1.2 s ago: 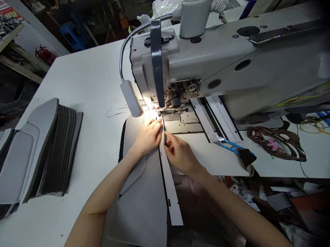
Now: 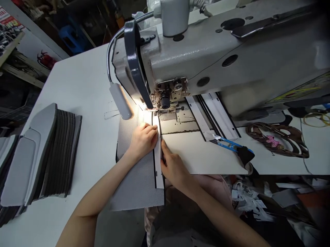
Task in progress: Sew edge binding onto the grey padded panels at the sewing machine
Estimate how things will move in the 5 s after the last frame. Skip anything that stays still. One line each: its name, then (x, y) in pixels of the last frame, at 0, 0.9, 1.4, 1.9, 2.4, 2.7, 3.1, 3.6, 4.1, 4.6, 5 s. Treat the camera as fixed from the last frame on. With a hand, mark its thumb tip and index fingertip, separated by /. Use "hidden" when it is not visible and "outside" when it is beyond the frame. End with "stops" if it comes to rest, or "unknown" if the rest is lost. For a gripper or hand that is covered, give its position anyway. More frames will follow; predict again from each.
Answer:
grey padded panel: (137, 161) (133, 138) (131, 128) (130, 123) (133, 121) (133, 122) (134, 120) (135, 121) (135, 120) (136, 118) (137, 118)
white strip with black edge: (158, 145) (157, 130) (156, 123) (156, 118) stops
left hand: (157, 130)/(159, 132) (157, 126)/(158, 128) (155, 122)/(156, 126) (155, 123)/(157, 126) (156, 126)/(158, 129) (158, 140)/(159, 132) (153, 137)/(159, 131) (153, 137)/(159, 131) (155, 137)/(160, 131) (157, 132)/(160, 131) (156, 133)/(161, 132)
right hand: (161, 158)/(161, 139) (162, 158)/(159, 138) (160, 154)/(165, 131) (158, 143)/(167, 120) (160, 135)/(167, 114) (162, 134)/(160, 122) (163, 139)/(161, 141) (161, 137)/(163, 143) (163, 139)/(164, 147) (166, 141)/(166, 149) (165, 139)/(165, 146)

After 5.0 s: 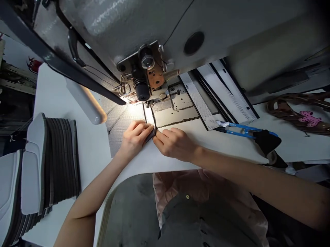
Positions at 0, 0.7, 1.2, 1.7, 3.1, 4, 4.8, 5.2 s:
grey padded panel: (124, 117) (122, 116) (121, 118) (122, 116) (121, 111) (120, 107) (119, 107) (119, 104)
left hand: (149, 130)/(156, 127) (145, 130)/(153, 128) (147, 133)/(155, 130) (145, 127)/(153, 125) (143, 115)/(150, 114) (139, 118)/(146, 115) (145, 119)/(151, 115) (145, 114)/(148, 113)
right hand: (160, 135)/(161, 143) (156, 132)/(159, 141) (160, 138)/(161, 144) (159, 132)/(162, 139) (158, 124)/(158, 129) (160, 124)/(155, 122) (159, 121)/(154, 119) (160, 121)/(155, 120)

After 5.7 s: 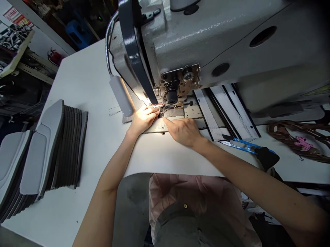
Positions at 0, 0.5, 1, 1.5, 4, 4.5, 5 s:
grey padded panel: (137, 103) (137, 104) (128, 108) (121, 146) hidden hidden hidden
left hand: (158, 114)/(159, 116) (156, 115)/(159, 119) (147, 112)/(152, 105) (143, 172)/(151, 154) (224, 179)/(240, 178) (146, 173)/(155, 163) (44, 169)/(37, 160)
right hand: (171, 126)/(166, 124) (171, 125)/(166, 124) (173, 128)/(167, 124) (168, 166)/(166, 157) unknown

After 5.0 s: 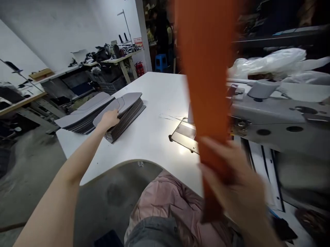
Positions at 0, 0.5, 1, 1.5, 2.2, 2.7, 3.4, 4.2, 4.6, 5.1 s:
grey padded panel: (118, 106) (155, 156) (155, 176) (157, 173) (158, 168) (162, 169) (165, 163) stops
orange binding strip: (209, 103) (161, 173) (168, 181) (176, 189) (180, 182) (183, 181) (186, 172) (189, 167) (189, 167) (187, 170)
white strip with black edge: hidden hidden (240, 160) (240, 160) (240, 160) (240, 160) (240, 160) (184, 170) (183, 168) (184, 166)
left hand: (118, 118)/(117, 111) (162, 169)/(168, 168) (185, 134)/(183, 133) (190, 137)/(191, 134) (193, 137)/(192, 133) (197, 133)/(196, 132) (192, 143)/(199, 144) (190, 144)/(199, 144) (191, 145)/(199, 144) (196, 143)/(197, 145)
right hand: (184, 157)/(180, 147) (172, 152)/(170, 147) (177, 160)/(183, 146) (180, 159)/(182, 149) (180, 159)/(183, 149) (185, 157)/(188, 147) (215, 156)/(215, 154) (175, 177)/(177, 181) (175, 175)/(175, 181) (178, 192)/(176, 190)

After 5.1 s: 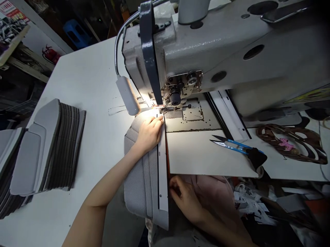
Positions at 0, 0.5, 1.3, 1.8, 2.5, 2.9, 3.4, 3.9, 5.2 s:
grey padded panel: (143, 168) (144, 160) (144, 155) (144, 153) (144, 153) (143, 145) (142, 134) (142, 127) (143, 127)
white strip with black edge: (162, 161) (164, 156) (165, 154) (165, 152) (165, 150) (163, 144) (161, 134) (161, 126) (162, 126)
left hand: (161, 127)/(164, 127) (161, 145)/(167, 134) (161, 151)/(169, 140) (160, 150)/(169, 141) (162, 153)/(170, 143) (161, 148)/(169, 138) (160, 144)/(168, 134) (161, 139)/(167, 132) (157, 152)/(168, 149)
right hand: (172, 187)/(169, 189) (172, 188)/(167, 164) (169, 190)/(167, 166) (172, 196)/(169, 167) (171, 191)/(170, 166) (169, 183)/(166, 159) (164, 178)/(164, 155) (164, 166)/(163, 147) (170, 157)/(167, 160)

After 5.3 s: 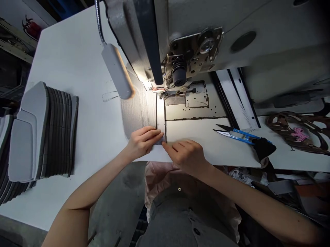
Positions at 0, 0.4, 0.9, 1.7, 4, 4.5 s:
grey padded panel: (139, 112) (140, 104) (140, 97) (139, 87) (123, 143) (105, 170)
white strip with black edge: (160, 110) (161, 104) (160, 100) hidden (93, 146) (133, 189)
grey padded panel: (4, 130) (4, 130) (4, 130) (4, 130) outside hidden
left hand: (154, 139)/(166, 136) (155, 127)/(165, 124) (155, 114)/(163, 112) (153, 104)/(159, 104) outside outside
right hand: (169, 144)/(166, 146) (174, 133)/(166, 135) (175, 122)/(162, 121) (171, 108)/(163, 105) (81, 135)/(74, 134) (100, 138)/(96, 124)

